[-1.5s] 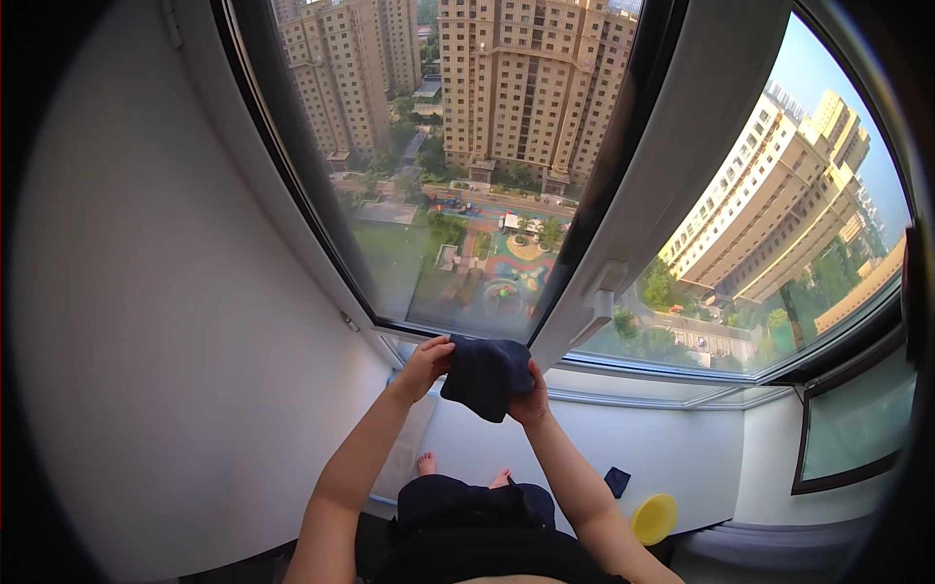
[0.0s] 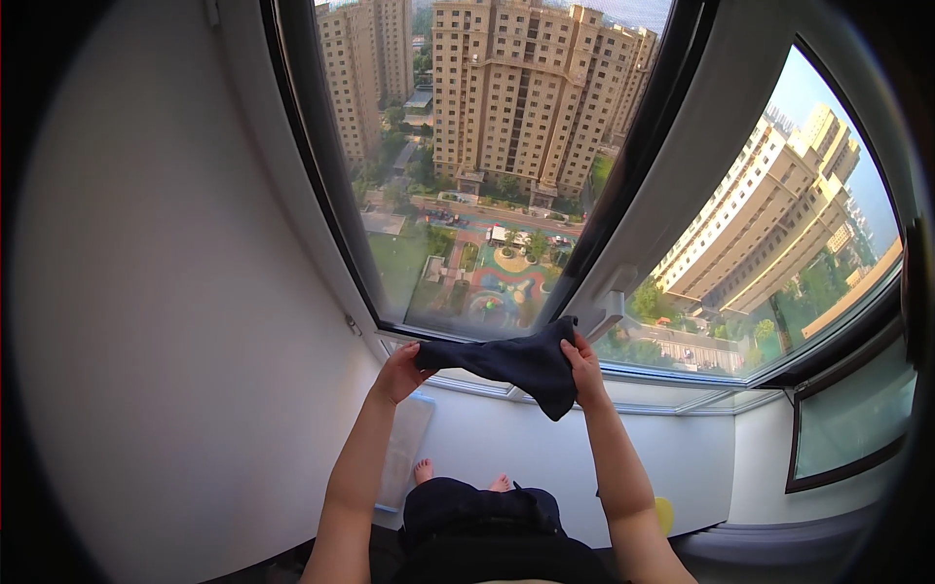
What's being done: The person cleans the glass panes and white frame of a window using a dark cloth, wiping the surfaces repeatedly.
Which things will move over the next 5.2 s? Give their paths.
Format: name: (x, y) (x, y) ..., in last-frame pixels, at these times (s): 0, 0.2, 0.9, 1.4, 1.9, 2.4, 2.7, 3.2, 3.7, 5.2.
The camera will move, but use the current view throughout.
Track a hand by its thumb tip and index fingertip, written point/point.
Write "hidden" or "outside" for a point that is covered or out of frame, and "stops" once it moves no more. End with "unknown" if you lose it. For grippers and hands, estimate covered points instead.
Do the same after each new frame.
dark navy cleaning cloth: (508, 364) (497, 374) (475, 368) (479, 378) (477, 371) (323, 127) (368, 192) (369, 95) (474, 190) (432, 195)
left hand: (406, 338)/(430, 343) (387, 352)/(421, 362) (385, 347)/(382, 341) (468, 357)/(469, 351) (465, 358)/(450, 341) (316, 155)/(313, 132) (375, 211)/(382, 192) (387, 123)/(379, 99) (482, 213)/(489, 196) (458, 223)/(450, 200)
right hand: (567, 341)/(561, 327) (570, 339)/(565, 323) (551, 363)/(559, 355) (490, 362)/(476, 364) (490, 349)/(484, 346) (462, 301)/(452, 305) (485, 294)/(475, 295) (576, 284)/(577, 281) (594, 300)/(594, 299) (563, 332)/(554, 322)

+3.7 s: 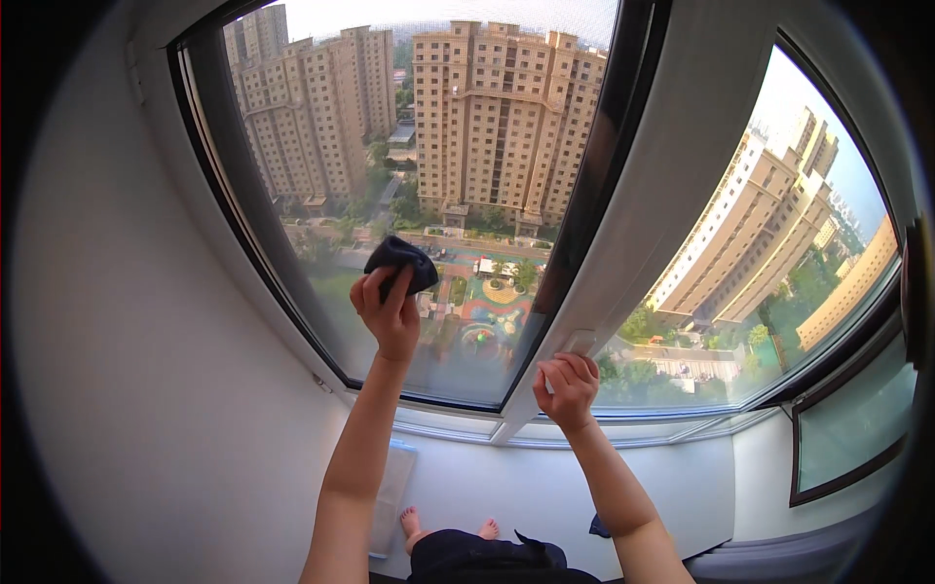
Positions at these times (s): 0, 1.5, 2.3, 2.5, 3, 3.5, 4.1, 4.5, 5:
dark navy cleaning cloth: (402, 264) (361, 270) (312, 322) (294, 273) (350, 368) (380, 365) (363, 388) (452, 405) (355, 375)
left hand: (413, 288)/(416, 270) (391, 298)/(379, 275) (325, 328)/(314, 317) (310, 297)/(300, 283) (358, 378)/(347, 374) (382, 365)/(365, 363) (364, 393)/(348, 391) (453, 407)/(437, 407) (358, 375)/(342, 374)
right hand: (545, 369)/(545, 369) (513, 404)/(501, 397) (477, 392)/(466, 385) (443, 397)/(431, 390) (451, 411)/(441, 405) (456, 420)/(447, 413) (452, 421)/(444, 415) (496, 430)/(488, 426) (481, 428)/(472, 423)

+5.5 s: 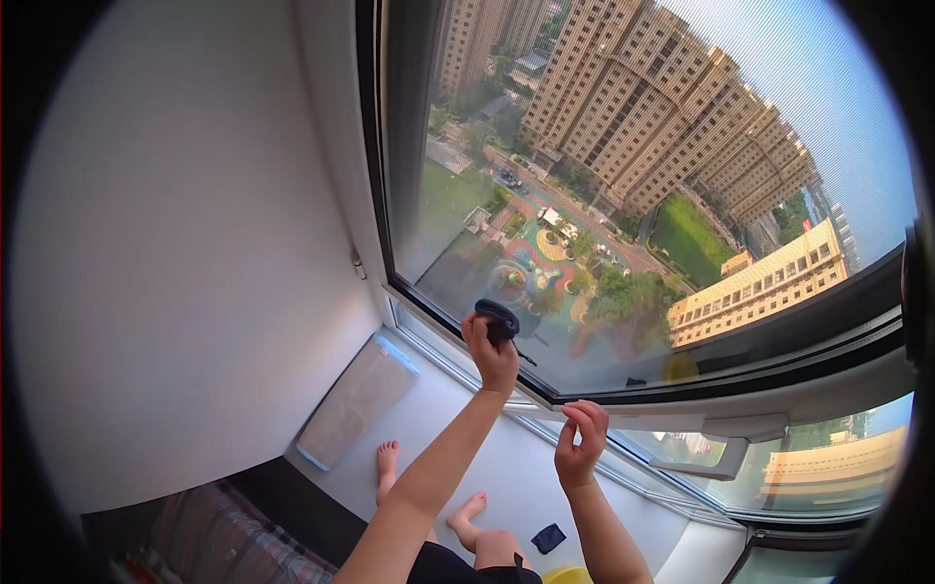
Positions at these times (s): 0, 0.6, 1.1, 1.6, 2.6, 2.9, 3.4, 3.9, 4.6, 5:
dark navy cleaning cloth: (497, 320) (588, 382) (631, 380) (535, 391) (539, 171) (641, 195) (414, 9) outside (339, 49) hidden
left hand: (503, 333)/(500, 322) (580, 388)/(598, 378) (624, 391)/(640, 383) (528, 403)/(541, 392) (535, 219)/(551, 183) (644, 251)/(660, 202) (409, 54)/(427, 2) outside (365, 80)/(328, 34) unknown
right hand: (574, 421)/(570, 412) (612, 471)/(606, 470) (644, 475)/(644, 465) (605, 486)/(601, 473) (640, 452)/(641, 437) (654, 450)/(660, 435) (643, 398)/(648, 373) (554, 359)/(548, 325) (501, 277)/(482, 238) (441, 149)/(414, 91)

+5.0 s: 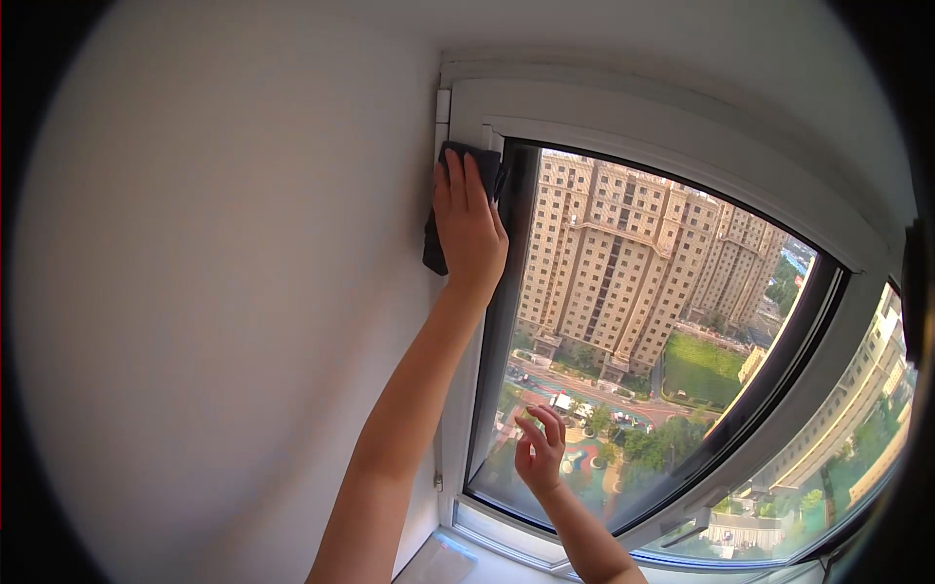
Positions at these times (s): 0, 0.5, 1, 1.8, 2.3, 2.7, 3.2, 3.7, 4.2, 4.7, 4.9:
dark navy cleaning cloth: (467, 182) (562, 118) (829, 242) (707, 463) (695, 476) (647, 513) (490, 529) (483, 513) (582, 549) (618, 548) (634, 542)
left hand: (482, 200)/(469, 160) (586, 138)/(586, 97) (841, 277)/(857, 245) (710, 480)/(729, 467) (692, 494)/(707, 478) (647, 526)/(655, 518) (494, 533)/(489, 523) (486, 509)/(479, 503) (585, 550)/(580, 544) (609, 542)/(605, 535) (626, 535)/(624, 524)
right hand: (529, 437)/(519, 420) (613, 467)/(610, 451) (692, 498)/(696, 484) (689, 546)/(691, 534) (674, 557)/(677, 544) (642, 577)/(643, 565) (575, 564)/(573, 553) (571, 567)/(571, 557) (629, 577)/(630, 567) outside/(630, 576) outside/(620, 578)

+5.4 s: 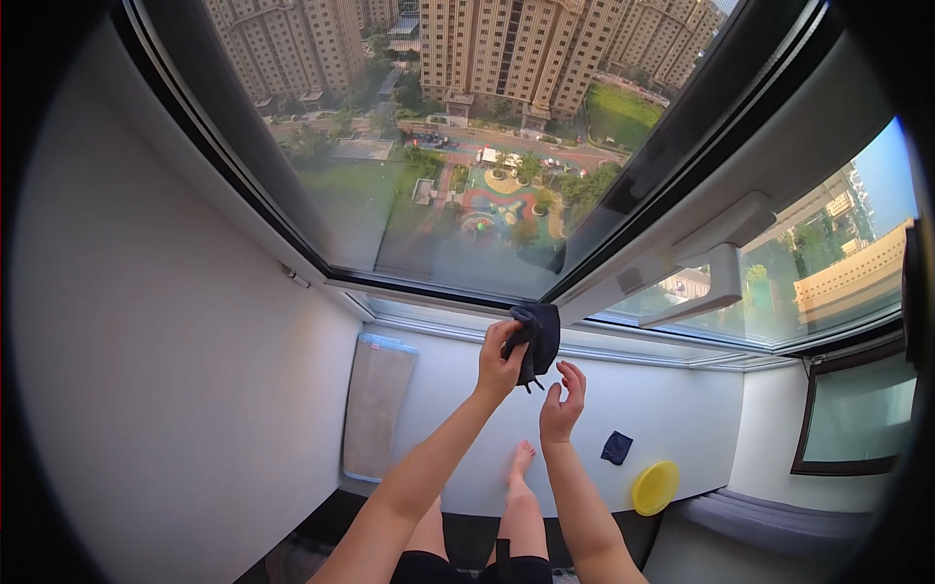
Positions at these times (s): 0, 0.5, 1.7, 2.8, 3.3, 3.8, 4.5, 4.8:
dark navy cleaning cloth: (535, 339) (380, 321) (436, 300) (461, 305) (442, 306) (470, 304) (375, 300) (374, 314)
left hand: (521, 342)/(517, 325) (375, 322)/(364, 314) (455, 304)/(450, 294) (488, 308)/(478, 297) (463, 310)/(450, 302) (477, 317)/(479, 308) (397, 301)/(376, 297) (379, 308)/(367, 306)
right hand: (558, 384)/(557, 366) (468, 333)/(458, 326) (480, 321)/(474, 315) (537, 338)/(534, 332) (529, 335)/(525, 330) (497, 334)/(493, 332) (461, 330)/(454, 326) (472, 332)/(466, 327)

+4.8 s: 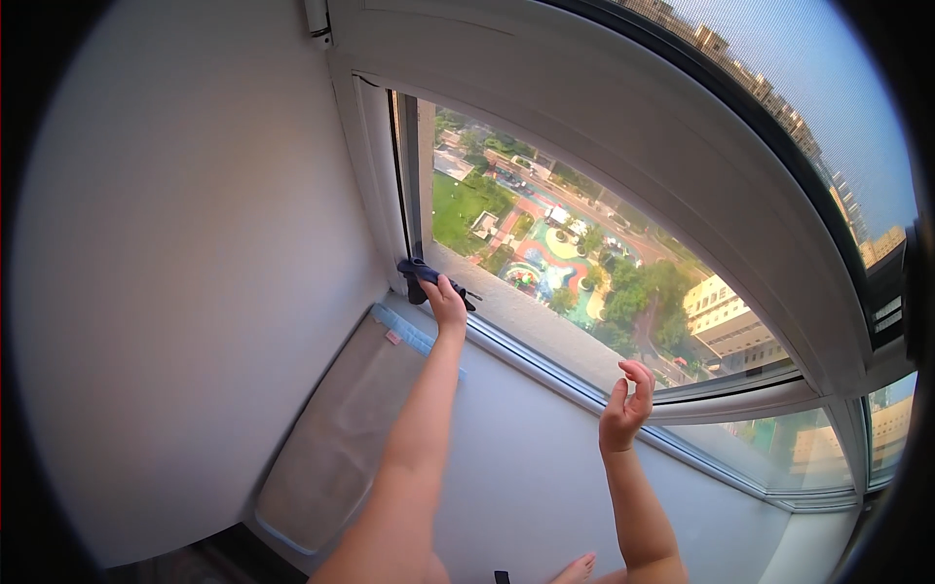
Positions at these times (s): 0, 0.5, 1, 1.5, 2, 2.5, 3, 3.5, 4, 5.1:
dark navy cleaning cloth: (430, 280) (430, 293) (448, 246) (453, 309) (553, 379) (552, 253) (607, 358) (707, 378) (613, 400) (589, 349)
left hand: (445, 272)/(423, 262) (439, 292)/(422, 284) (471, 255)/(439, 241) (454, 302)/(441, 297) (552, 364)/(549, 360) (603, 294)/(562, 251) (615, 378)/(624, 366) (714, 403)/(732, 390) (593, 407)/(606, 400) (590, 363)/(607, 340)
right hand: (623, 381)/(623, 366) (620, 384)/(620, 369) (614, 379)/(613, 364) (623, 401)/(621, 388) (632, 413)/(633, 398) (648, 405)/(649, 390) (676, 416)/(679, 402) (705, 431)/(706, 426) (699, 423)/(701, 414) (672, 405)/(673, 396)

